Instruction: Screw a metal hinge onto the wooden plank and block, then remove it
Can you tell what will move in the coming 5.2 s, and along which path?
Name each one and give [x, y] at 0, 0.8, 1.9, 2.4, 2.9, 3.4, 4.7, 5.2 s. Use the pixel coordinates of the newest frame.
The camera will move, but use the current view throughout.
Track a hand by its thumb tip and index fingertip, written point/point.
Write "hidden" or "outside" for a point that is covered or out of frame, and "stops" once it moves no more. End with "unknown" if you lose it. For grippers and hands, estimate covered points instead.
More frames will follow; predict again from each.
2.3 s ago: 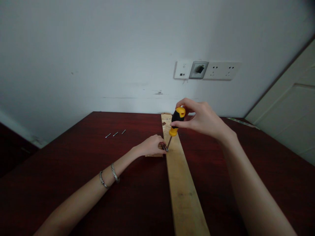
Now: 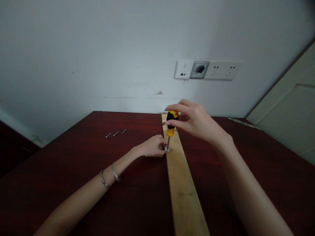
yellow and black screwdriver: [171, 129] [173, 129] [173, 129] [173, 128] [174, 128] [173, 129] [179, 122] [186, 122]
right hand: [169, 122]/[165, 112] [168, 124]/[167, 115] [167, 121]/[170, 113] [170, 120]/[169, 110] [172, 120]/[169, 110] [173, 123]/[168, 113] [184, 114]/[177, 99] [189, 111]/[183, 97]

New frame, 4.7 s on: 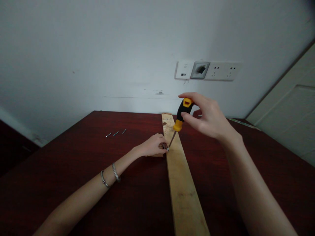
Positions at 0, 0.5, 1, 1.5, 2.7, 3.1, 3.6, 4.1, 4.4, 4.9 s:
yellow and black screwdriver: [179, 122] [186, 122] [188, 122] [189, 122] [181, 121] [177, 122] [174, 124] stops
left hand: [168, 152]/[168, 148] [168, 150]/[169, 151] [167, 150]/[167, 151] [167, 151]/[167, 151] [167, 151]/[166, 144] [165, 150]/[167, 140] [164, 149]/[167, 141] [165, 150]/[165, 149] stops
right hand: [185, 114]/[178, 99] [190, 111]/[183, 97] [192, 110]/[186, 97] [192, 110]/[186, 98] [183, 113]/[179, 100] [180, 115]/[176, 102] [176, 118]/[171, 105] stops

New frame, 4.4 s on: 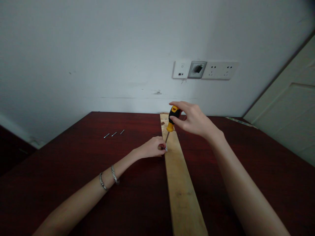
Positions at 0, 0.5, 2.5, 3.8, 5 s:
yellow and black screwdriver: [171, 125] [171, 124] [169, 124] [179, 119] [179, 119]
small metal hinge: [166, 149] [166, 149] [166, 149] [166, 149] [146, 131]
left hand: [165, 151]/[165, 150] [165, 150]/[165, 151] [102, 137]/[98, 138] [154, 145]/[156, 137] [146, 136]/[147, 126]
right hand: [172, 117]/[168, 106] [172, 117]/[168, 105] [169, 118]/[167, 106] [181, 108]/[181, 96] [182, 109]/[181, 96]

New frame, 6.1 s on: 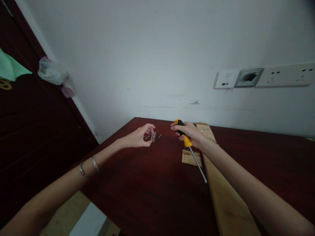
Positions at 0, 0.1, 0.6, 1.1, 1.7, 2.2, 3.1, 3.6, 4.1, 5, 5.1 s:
yellow and black screwdriver: [188, 144] [182, 144] [170, 146] [173, 146] [177, 146] [185, 142] [188, 141] [176, 140] [173, 128] [152, 123] [152, 123]
small metal hinge: [153, 136] [154, 137] [157, 138] [160, 138] [149, 143] [146, 146] stops
left hand: [151, 143]/[155, 130] [152, 144]/[156, 129] [155, 145]/[159, 125] [159, 144]/[161, 131] [147, 147]/[150, 142] [144, 149]/[146, 145] [144, 149]/[147, 144] [165, 141]/[167, 139] [173, 132]/[172, 132] [150, 126]/[147, 126] [150, 126]/[147, 126]
right hand: [171, 129]/[173, 126] [165, 133]/[166, 131] [157, 137]/[159, 133] [160, 135]/[161, 131] [165, 135]/[166, 131] [172, 127]/[173, 124] [175, 124]/[177, 123] [169, 120]/[174, 123] [182, 117]/[182, 119] [243, 169]/[242, 170] [242, 169]/[242, 171]

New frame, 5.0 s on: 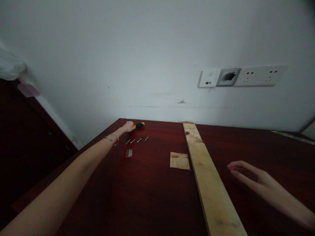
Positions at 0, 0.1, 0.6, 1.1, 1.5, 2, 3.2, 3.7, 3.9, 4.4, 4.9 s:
long wooden plank: [208, 180] [208, 180] [208, 180] [208, 180] [208, 180] [208, 180] [208, 180] [210, 184] [211, 186] [216, 186] [192, 182]
small square wooden block: [180, 161] [180, 161] [180, 161] [180, 161] [180, 161] [180, 161] [180, 161] [180, 160] [180, 160] [124, 139] [115, 156]
silver screw: [133, 141] [133, 141] [133, 141] [133, 141] [132, 142] hidden hidden [135, 134] stops
silver screw: [139, 140] [139, 140] [139, 140] [139, 140] [139, 140] [139, 140] [138, 151] [135, 153] [135, 154] [132, 156] [132, 156]
left hand: [136, 128]/[133, 129] [136, 128]/[133, 128] [136, 128]/[134, 128] [136, 129]/[137, 128] [132, 141]/[136, 140] [136, 135]/[139, 131] [137, 149]/[137, 149] [176, 171]/[179, 150] [178, 171]/[181, 152] [123, 146]/[126, 138] [113, 163]/[118, 151]
right hand: [230, 171]/[228, 171] [229, 171]/[228, 171] [225, 171]/[223, 172] [223, 171]/[220, 169] [217, 171]/[213, 169] [219, 173]/[216, 172] [195, 178]/[204, 159] [196, 183]/[207, 163] [199, 183]/[208, 162] [201, 180]/[210, 160] [183, 191]/[188, 161]

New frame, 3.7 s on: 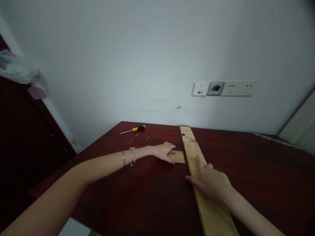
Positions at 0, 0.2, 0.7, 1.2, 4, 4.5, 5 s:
long wooden plank: [202, 177] [203, 178] [207, 179] [186, 175] [92, 168] stops
small square wooden block: [177, 157] [177, 157] [127, 139] [119, 154] stops
left hand: [174, 165]/[176, 148] [175, 165]/[178, 150] [127, 143]/[129, 137] [118, 158]/[122, 149] [114, 139]/[109, 134] unknown
right hand: [189, 173]/[198, 157] [191, 172]/[199, 156] [193, 169]/[201, 154] [178, 174]/[183, 153] [171, 138]/[174, 130] [182, 140]/[184, 133] [191, 145]/[192, 140]

